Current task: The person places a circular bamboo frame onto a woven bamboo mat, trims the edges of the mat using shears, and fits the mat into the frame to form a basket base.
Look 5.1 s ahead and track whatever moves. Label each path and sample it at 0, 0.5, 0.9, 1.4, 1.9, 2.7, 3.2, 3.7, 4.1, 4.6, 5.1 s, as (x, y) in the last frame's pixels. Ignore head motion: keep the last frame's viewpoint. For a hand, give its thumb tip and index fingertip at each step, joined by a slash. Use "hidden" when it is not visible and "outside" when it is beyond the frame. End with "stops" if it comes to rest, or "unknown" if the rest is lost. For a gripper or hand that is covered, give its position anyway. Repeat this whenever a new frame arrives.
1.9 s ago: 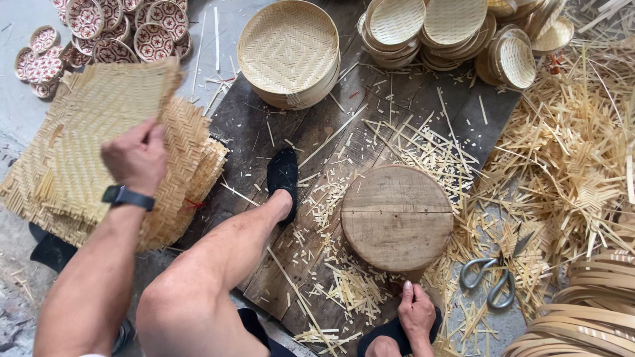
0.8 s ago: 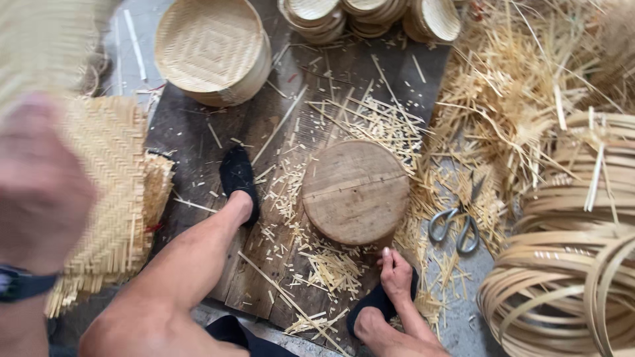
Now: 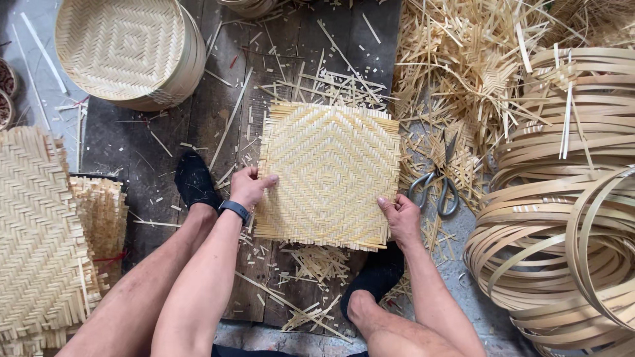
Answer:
square woven bamboo mat: (328, 176) (331, 169) (357, 179) (330, 169) (333, 167) (333, 166) (333, 165) (332, 165) (337, 168) (341, 170) (341, 170)
circular bamboo hoop: (610, 248) (610, 248) (610, 248) (610, 248) outside outside outside outside outside (384, 170) (369, 197)
left hand: (275, 177)/(264, 173) (279, 175)/(267, 174) (336, 215)/(334, 217) (331, 210)/(315, 168) (343, 219)/(334, 176) (346, 219)/(334, 177) (345, 218)/(334, 176) (343, 218)/(333, 177) (347, 218)/(335, 178) (296, 132)/(311, 141) (289, 152)/(299, 164)
right hand: (379, 198)/(380, 195) (329, 207)/(334, 178) (329, 212)/(336, 181) (343, 200)/(346, 175) (599, 243)/(612, 242) (633, 283)/(628, 278) outside outside outside (479, 208)/(496, 179) (449, 190)/(446, 172)

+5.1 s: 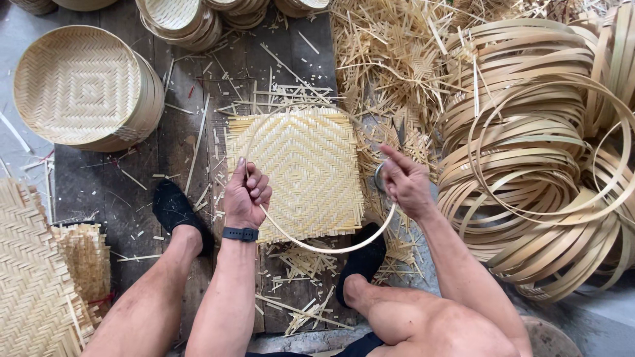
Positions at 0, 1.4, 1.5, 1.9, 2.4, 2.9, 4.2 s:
square woven bamboo mat: (295, 176) (295, 176) (295, 176) (295, 176) (295, 176) (295, 176) (308, 163)
circular bamboo hoop: (319, 182) (300, 162) (298, 163) (293, 167) (296, 165) (306, 173) (309, 174)
left hand: (240, 160)/(251, 170) (234, 165)/(230, 161) (239, 170)/(233, 164) (240, 179)/(233, 173) (241, 177)/(235, 173) (253, 177)/(248, 175) (296, 117)/(296, 113)
right hand: (389, 163)/(382, 148) (368, 153)/(370, 145) (359, 158)/(362, 148) (347, 160)/(351, 151) (348, 159)/(353, 153) (359, 161)/(361, 158) (290, 222)/(291, 192)

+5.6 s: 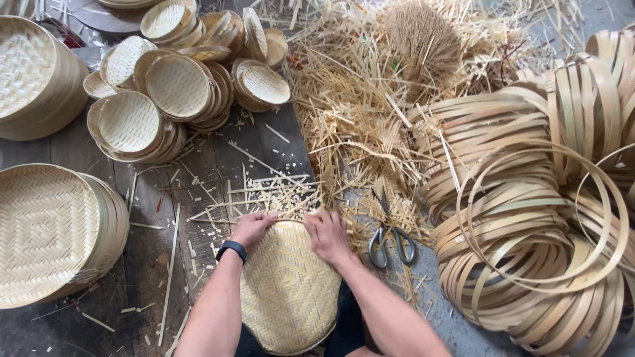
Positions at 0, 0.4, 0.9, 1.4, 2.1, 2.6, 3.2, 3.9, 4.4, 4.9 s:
square woven bamboo mat: (290, 283) (287, 288) (283, 299) (282, 294) (273, 269) (276, 289) (283, 301) (287, 310) (289, 308) (280, 302)
circular bamboo hoop: (290, 287) (287, 291) (283, 300) (282, 295) (273, 270) (276, 290) (285, 302) (289, 309) (291, 308) (278, 304)
metal shears: (388, 231) (388, 231) (388, 231) (388, 231) (388, 231) (388, 231) (388, 231) (388, 231) (376, 235) (377, 266)
left hand: (275, 216)/(271, 227) (271, 220)/(266, 230) (247, 240)/(244, 253) (227, 255)/(229, 275) (180, 314)/(182, 319) (200, 295)/(214, 298) (235, 302)/(225, 295) (298, 267)/(284, 247) (299, 268)/(246, 288) (315, 298)/(284, 270)
right hand: (302, 222)/(301, 222) (306, 221)/(307, 231) (306, 228)/(309, 250) (301, 225)/(312, 248) (382, 245)/(398, 242) (326, 246)/(320, 260) (327, 268)/(332, 272) (321, 276)/(336, 269) (367, 263)/(391, 250) (377, 289)/(383, 280)

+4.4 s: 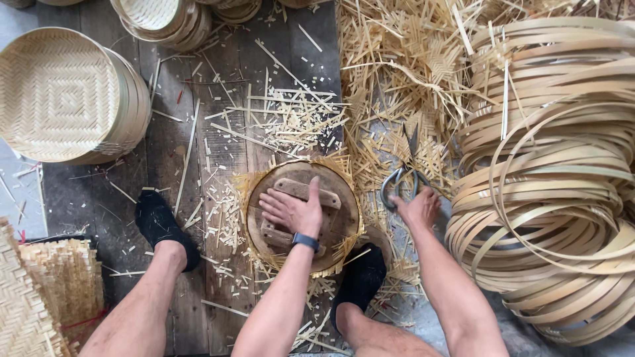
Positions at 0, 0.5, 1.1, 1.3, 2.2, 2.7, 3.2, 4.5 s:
square woven bamboo mat: (301, 215) (293, 208) stops
circular bamboo hoop: (303, 216) (291, 209) stops
round wooden mold: (303, 214) (292, 209) stops
metal shears: (409, 169) (400, 199) (356, 197) (354, 196) (352, 194) (365, 195) (358, 190) (353, 190)
left hand: (318, 182)/(264, 187) (328, 214)/(303, 179) (328, 215)/(304, 178) (325, 219)/(306, 180) (319, 236)/(321, 195) (318, 236)/(308, 195) (326, 228)/(302, 196) (306, 255)/(312, 217)
right hand: (391, 195)/(421, 188) (394, 222)/(402, 215) (361, 212)/(384, 197) (366, 205)/(378, 201) (362, 199)/(375, 201) (374, 199)/(382, 196) (369, 195)/(379, 195) (370, 190)/(377, 188)

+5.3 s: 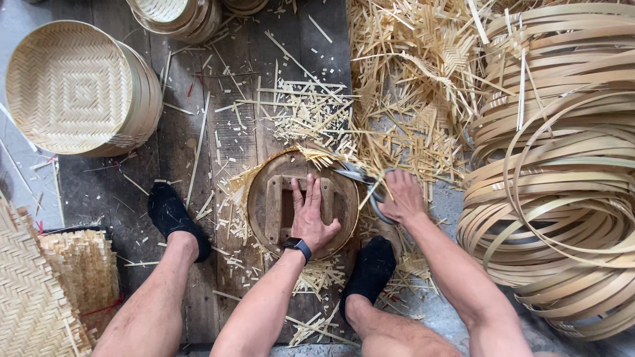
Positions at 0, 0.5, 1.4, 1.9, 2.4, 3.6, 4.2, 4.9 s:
metal shears: (368, 182) (361, 175) (364, 183) (368, 186) (368, 183) (345, 171) (421, 155) (421, 155)
left hand: (336, 221)/(314, 177) (328, 235)/(327, 187) (337, 217)/(308, 189) (335, 229)/(314, 189) (325, 244)/(320, 196) (292, 258)/(319, 215) (318, 160)/(311, 158) (297, 151)/(284, 157)
right hand: (382, 193)/(391, 181) (375, 187)/(386, 175) (386, 192)/(393, 184) (382, 191)/(391, 180) (378, 186)/(389, 174) (362, 182)/(379, 177) (390, 189)/(401, 185) (348, 214)/(355, 210)

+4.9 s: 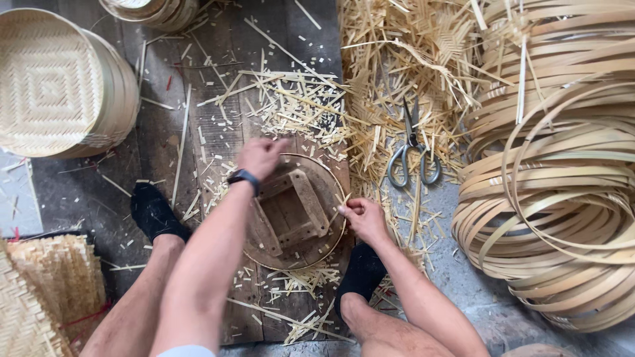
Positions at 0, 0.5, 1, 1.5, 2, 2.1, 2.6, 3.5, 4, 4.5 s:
square woven bamboo mat: (292, 211) (290, 213) (293, 196) (300, 186) (276, 180) (288, 174) (241, 160) (285, 193) (157, 97) (17, 88)
circular bamboo hoop: (292, 211) (290, 213) (293, 196) (300, 186) (281, 180) (292, 175) (241, 160) (285, 193) (157, 97) (17, 88)
round wooden mold: (292, 211) (292, 212) (295, 194) (301, 185) (292, 176) (303, 174) (361, 220) (313, 200) (291, 191) (291, 191)
left hand: (287, 148)/(273, 154) (245, 185)/(238, 185) (245, 219)/(247, 225) (283, 238)/(278, 239) (265, 218)/(248, 214) (274, 224)/(257, 208) (167, 183)/(186, 170) (351, 224)/(343, 198) (174, 172)/(179, 166) (88, 146)/(83, 126)
right hand: (341, 211)/(348, 207) (340, 219)/(349, 215) (345, 208)/(353, 197) (350, 208)/(354, 208) (293, 208)/(303, 177) (303, 200)/(305, 173) (382, 227)/(378, 195) (342, 243)/(344, 239) (339, 235)/(344, 238) (338, 235)/(346, 238)

